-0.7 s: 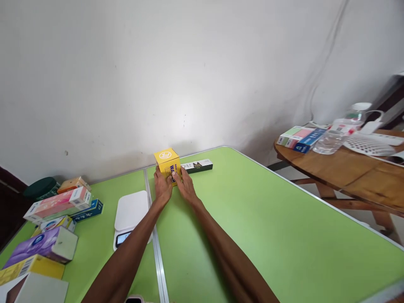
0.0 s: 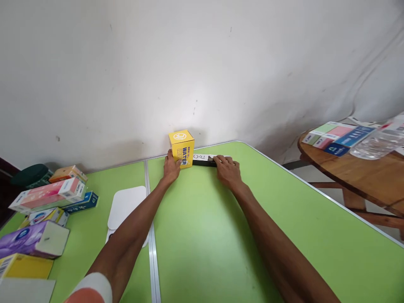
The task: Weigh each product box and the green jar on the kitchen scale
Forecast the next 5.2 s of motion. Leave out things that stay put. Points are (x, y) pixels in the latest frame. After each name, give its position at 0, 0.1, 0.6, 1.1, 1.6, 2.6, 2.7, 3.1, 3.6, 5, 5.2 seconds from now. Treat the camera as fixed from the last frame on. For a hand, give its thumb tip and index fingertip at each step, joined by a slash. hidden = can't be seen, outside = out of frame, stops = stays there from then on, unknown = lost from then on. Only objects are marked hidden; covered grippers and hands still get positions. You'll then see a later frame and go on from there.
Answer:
long black and white box: (208, 160) (209, 161) (221, 176) (201, 174) stops
white box with brown squares: (27, 291) (27, 291) (27, 291) (27, 291) (27, 291) (46, 264) (74, 232) (118, 195) (125, 194) (107, 198) (123, 191)
left hand: (179, 161)/(171, 151) (179, 162)/(171, 151) (181, 166)/(177, 155) (174, 180)/(166, 167) outside outside outside (85, 223)/(84, 206) (77, 220)/(93, 209) (81, 202)/(93, 185) (99, 193)/(103, 175)
right hand: (218, 168)/(211, 159) (217, 166)/(213, 159) (224, 179)/(217, 170) (186, 186)/(185, 166) outside/(66, 255) (45, 295)/(66, 242) (70, 268)/(90, 219) (125, 213)/(132, 186) (154, 202)/(159, 193) unknown

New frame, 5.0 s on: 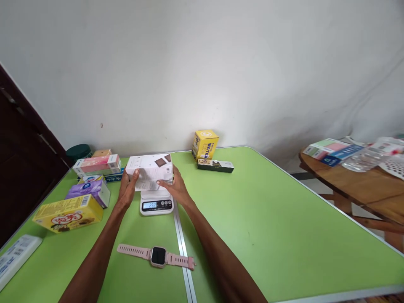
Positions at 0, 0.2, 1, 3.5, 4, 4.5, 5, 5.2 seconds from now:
white box with brown squares: (150, 172) (165, 167) (274, 169) (230, 150) stops
yellow snack box with red logo: (68, 214) (68, 214) (68, 214) (113, 189) (157, 176) stops
left hand: (138, 169)/(137, 162) (154, 163)/(148, 154) (216, 172)/(216, 160) (94, 200)/(91, 189) (141, 184)/(137, 173) (123, 185)/(130, 184) (136, 185)/(125, 176) (145, 182)/(131, 169)

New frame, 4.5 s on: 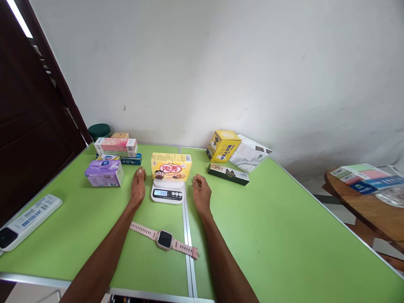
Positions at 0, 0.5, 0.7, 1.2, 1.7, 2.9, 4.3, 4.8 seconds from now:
yellow snack box with red logo: (171, 167) (171, 167) (171, 167) (185, 170) (286, 196) (270, 180) stops
left hand: (138, 168)/(143, 168) (151, 170)/(140, 160) (161, 169)/(148, 154) (176, 168)/(170, 156) (197, 186)/(194, 169) (89, 169)/(79, 166) (136, 167)/(144, 167) (137, 167)/(144, 169)
right hand: (194, 181)/(194, 176) (192, 180)/(192, 176) (189, 176)/(193, 167) (194, 180)/(199, 168) (286, 205)/(299, 213) (119, 185)/(129, 171) unknown

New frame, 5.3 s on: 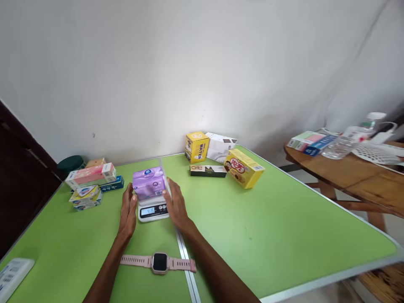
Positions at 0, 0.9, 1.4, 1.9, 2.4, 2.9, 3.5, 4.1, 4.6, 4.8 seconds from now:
purple tissue pack: (149, 183) (263, 199) (273, 188) (266, 189) stops
yellow and white soap pack: (86, 197) (86, 197) (86, 197) (86, 197) (88, 197) (89, 209) (147, 184) (153, 185) stops
left hand: (134, 195)/(132, 184) (276, 228)/(247, 194) (290, 225)/(250, 186) (116, 189)/(99, 182) (96, 195)/(78, 197) (86, 208)/(79, 211) (146, 184)/(140, 183) (132, 185)/(127, 183) (125, 193)/(129, 192) (124, 192)/(130, 194)
right hand: (166, 191)/(166, 178) (272, 209)/(277, 196) unknown

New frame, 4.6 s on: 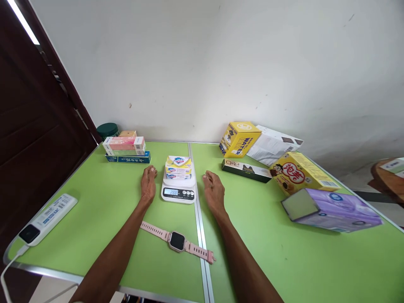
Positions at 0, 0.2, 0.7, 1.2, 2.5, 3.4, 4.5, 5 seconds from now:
yellow and white soap pack: (179, 167) (179, 167) (179, 167) (185, 165) (275, 189) (268, 187) stops
pink and white toothpaste box: (124, 143) (124, 143) (124, 143) (124, 143) (124, 143) (127, 145) (125, 153) (137, 145)
left hand: (152, 167)/(154, 167) (151, 167)/(155, 169) (167, 166)/(163, 159) (185, 166)/(182, 158) (272, 191)/(255, 181) unknown
right hand: (204, 175)/(204, 172) (205, 175)/(204, 172) (193, 172)/(194, 162) (195, 170)/(199, 157) (277, 199)/(308, 187) (133, 154)/(144, 144) (132, 158)/(142, 148) (148, 152)/(160, 138)

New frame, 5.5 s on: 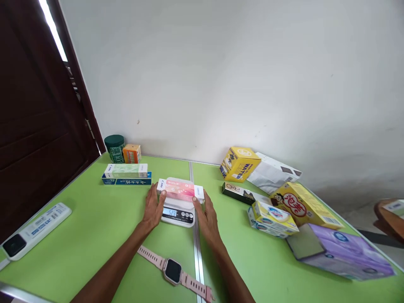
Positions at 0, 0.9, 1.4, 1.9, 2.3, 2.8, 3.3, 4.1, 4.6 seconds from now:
pink and white toothpaste box: (181, 190) (179, 188) (188, 180) (249, 183) (245, 184) stops
pale green and white toothpaste box: (126, 171) (126, 171) (126, 171) (126, 171) (126, 171) (126, 171) (126, 171) (179, 190) (178, 189)
left hand: (164, 190)/(160, 182) (156, 187)/(153, 179) (173, 183)/(165, 171) unknown
right hand: (195, 197)/(200, 186) (208, 202)/(205, 192) (216, 194)/(214, 182) (278, 179)/(277, 190) (270, 185)/(275, 184) (158, 173)/(163, 167) (136, 168)/(145, 167) (204, 195)/(201, 191) (213, 197)/(202, 198)

